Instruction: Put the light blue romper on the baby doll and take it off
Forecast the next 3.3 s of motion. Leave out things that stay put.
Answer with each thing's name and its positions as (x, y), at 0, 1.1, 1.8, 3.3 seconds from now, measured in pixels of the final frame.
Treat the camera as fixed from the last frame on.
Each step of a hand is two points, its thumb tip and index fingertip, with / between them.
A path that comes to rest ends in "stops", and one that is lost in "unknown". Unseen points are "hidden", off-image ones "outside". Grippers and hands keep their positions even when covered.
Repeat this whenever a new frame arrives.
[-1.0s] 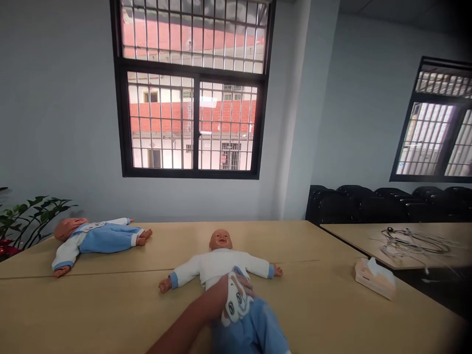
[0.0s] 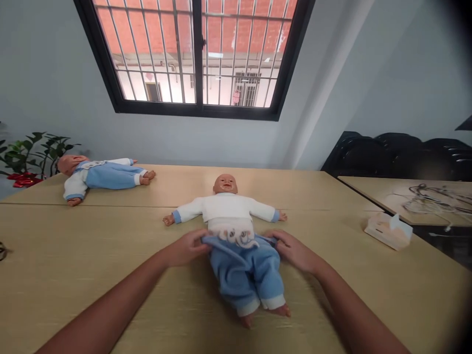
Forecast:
baby doll in white shirt: (232, 226) (229, 224) (229, 225) (219, 228)
light blue romper: (243, 264) (235, 256) (237, 237) (209, 251)
right hand: (269, 240)/(263, 242) (228, 322)/(220, 301) (267, 281)/(269, 263) (237, 251)/(235, 255)

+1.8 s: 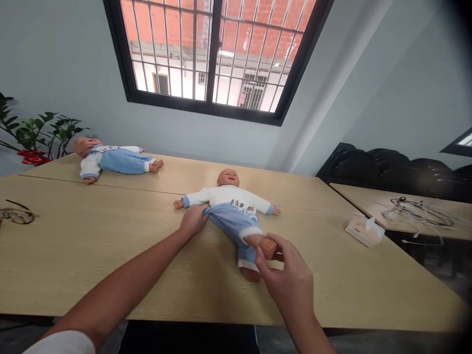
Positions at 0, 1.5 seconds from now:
baby doll in white shirt: (232, 210) (223, 213)
light blue romper: (236, 224) (214, 230)
left hand: (211, 214)/(211, 214) (166, 261)/(176, 245)
right hand: (262, 250)/(265, 237) (238, 231)/(235, 235)

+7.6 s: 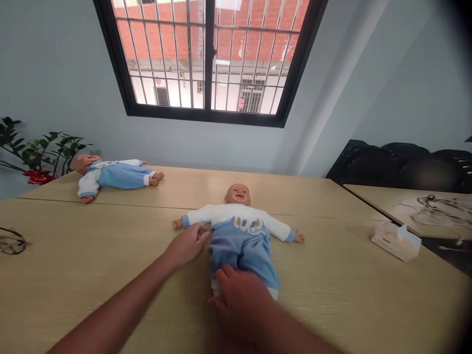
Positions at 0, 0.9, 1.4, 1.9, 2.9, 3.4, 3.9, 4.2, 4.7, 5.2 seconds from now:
baby doll in white shirt: (238, 232) (237, 232) (236, 232) (236, 234) (235, 233) (239, 234) (240, 237) (243, 241) (237, 243) (235, 242)
light blue romper: (240, 250) (240, 252) (239, 252) (239, 255) (239, 252) (241, 251) (239, 251) (240, 257) (237, 268) (237, 265)
left hand: (210, 239)/(205, 242) (213, 225)/(213, 222) (207, 222)/(206, 222) (208, 224)/(206, 224) (207, 226)/(209, 225) (205, 223)/(204, 225) (202, 223)/(201, 226) (202, 221)/(199, 224) (203, 218)/(201, 220) (213, 233)/(205, 228)
right hand: (214, 299)/(218, 289) (237, 224)/(231, 218) (231, 220)/(227, 218) (225, 227)/(227, 229) (212, 207)/(202, 201) (223, 200)/(217, 192) (230, 207)/(220, 203) (230, 214)/(219, 214) (205, 218)/(208, 226) (203, 211)/(210, 216)

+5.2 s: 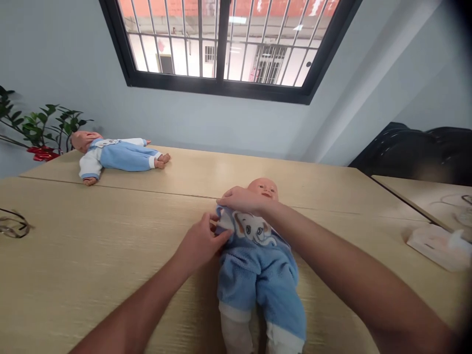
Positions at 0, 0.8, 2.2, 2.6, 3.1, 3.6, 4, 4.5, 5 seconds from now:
baby doll in white shirt: (256, 243) (256, 243) (262, 252) (261, 252) (260, 249) (269, 252) (271, 253) (269, 253) (273, 255)
light blue romper: (259, 270) hidden (258, 273) (259, 275) (267, 278) (271, 279) (269, 279) (270, 281) (275, 285)
left hand: (229, 229)/(219, 222) (208, 227)/(203, 225) (233, 219)/(229, 216) (281, 231)/(282, 231) (276, 222)/(282, 224) (282, 226)/(288, 228) (280, 220)/(282, 218) (273, 225)/(280, 225) (283, 237)/(286, 233)

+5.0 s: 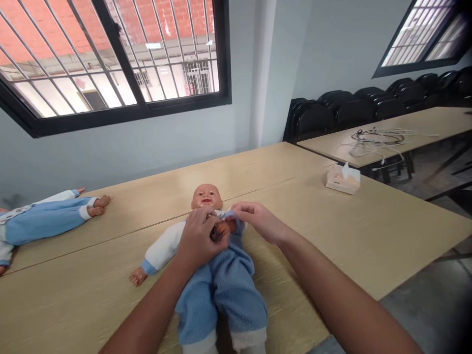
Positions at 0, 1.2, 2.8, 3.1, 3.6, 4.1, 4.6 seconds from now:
light blue romper: (219, 278) (226, 287) (211, 281) (213, 285) (218, 272) (216, 270) (218, 260)
left hand: (222, 228)/(222, 224) (242, 261)/(248, 267) (217, 224)/(215, 212) (223, 227)/(224, 216) (268, 269)/(269, 271) outside outside
right hand: (233, 211)/(233, 219) (241, 207)/(241, 210) (236, 221)/(237, 222) (245, 246)/(247, 251) outside/(245, 332) (254, 344)/(249, 345) (240, 335)/(240, 335)

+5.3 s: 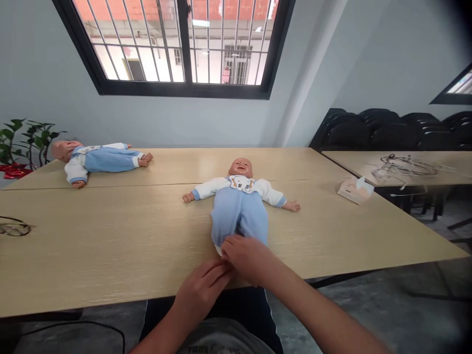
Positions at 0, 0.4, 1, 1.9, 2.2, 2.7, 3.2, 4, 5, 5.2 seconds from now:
left hand: (224, 278)/(236, 268) (210, 267)/(217, 262) (206, 263)/(211, 257) (219, 271)/(228, 264) (222, 273)/(230, 267) (224, 277)/(233, 270) (255, 289)/(263, 282) (254, 284)/(250, 280) stops
right hand: (227, 255)/(227, 256) (236, 243)/(235, 246) (232, 253)/(236, 260) (255, 250)/(254, 248) (251, 250)/(250, 254) (256, 250)/(255, 252) (254, 259)/(254, 266) (263, 251)/(260, 255) (251, 260)/(248, 253) (243, 253)/(244, 254)

